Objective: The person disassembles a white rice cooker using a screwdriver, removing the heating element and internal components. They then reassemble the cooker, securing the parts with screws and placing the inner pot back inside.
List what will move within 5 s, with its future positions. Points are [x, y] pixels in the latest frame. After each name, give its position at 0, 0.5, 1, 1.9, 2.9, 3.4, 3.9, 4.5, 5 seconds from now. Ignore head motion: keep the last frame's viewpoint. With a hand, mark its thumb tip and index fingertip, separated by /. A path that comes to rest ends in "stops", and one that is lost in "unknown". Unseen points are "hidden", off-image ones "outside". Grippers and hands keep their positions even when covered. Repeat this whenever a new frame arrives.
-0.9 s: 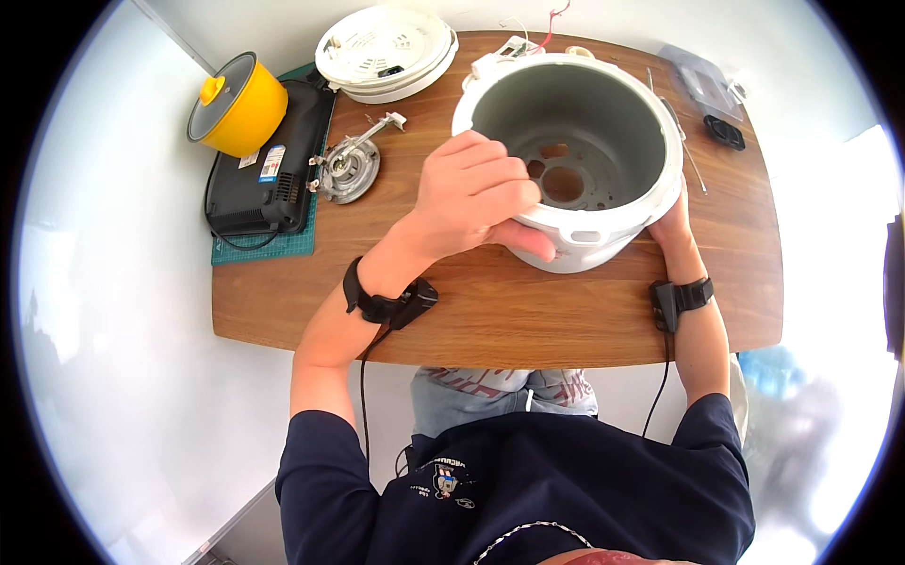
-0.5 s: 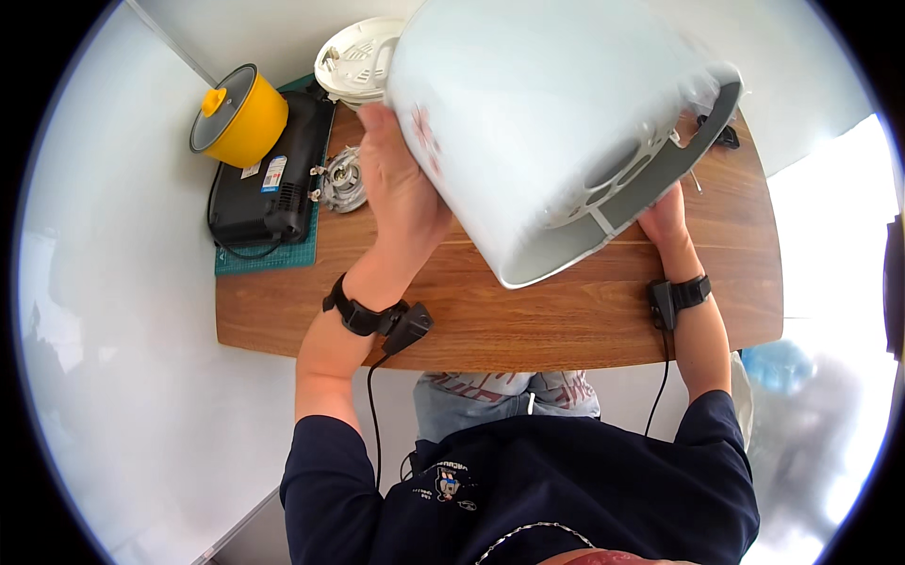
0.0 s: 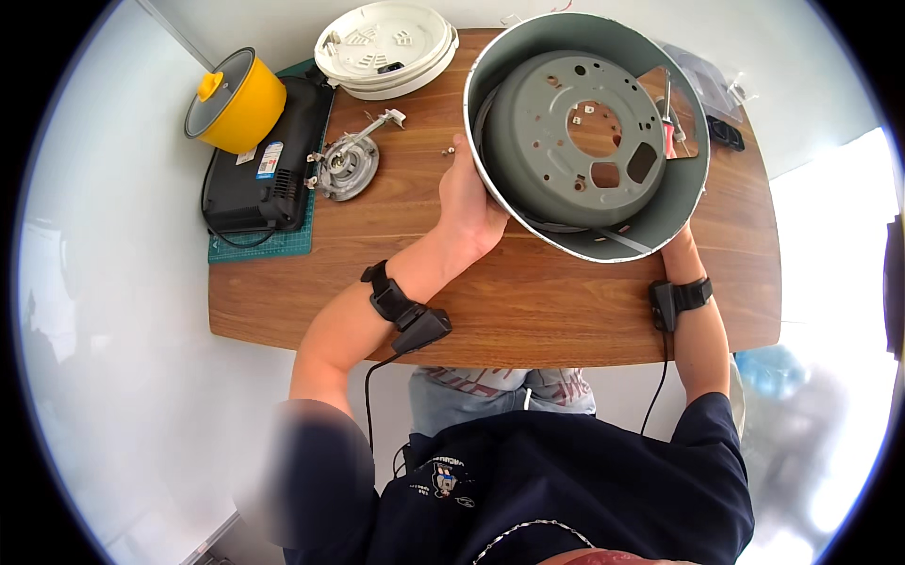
white rice cooker body: [585, 137] [581, 150] [586, 153] [567, 144] [546, 131] [542, 127] [535, 123] stops
red-handled screwdriver: [667, 133] [659, 137] [664, 138] [650, 138] [650, 154] [650, 153] [644, 154] stops
left hand: [459, 137]/[503, 133] [464, 155]/[506, 152] [483, 146]/[502, 134] [461, 118]/[488, 107] [446, 129]/[451, 96] [440, 132]/[456, 100] [433, 133]/[442, 109] [429, 128]/[450, 97] [421, 125]/[450, 98]
right hand: [664, 159]/[646, 143] [654, 155]/[643, 141] [654, 155]/[649, 139] [636, 152]/[637, 148] [632, 163]/[635, 151] [633, 162]/[634, 152] [631, 167]/[630, 152] stops

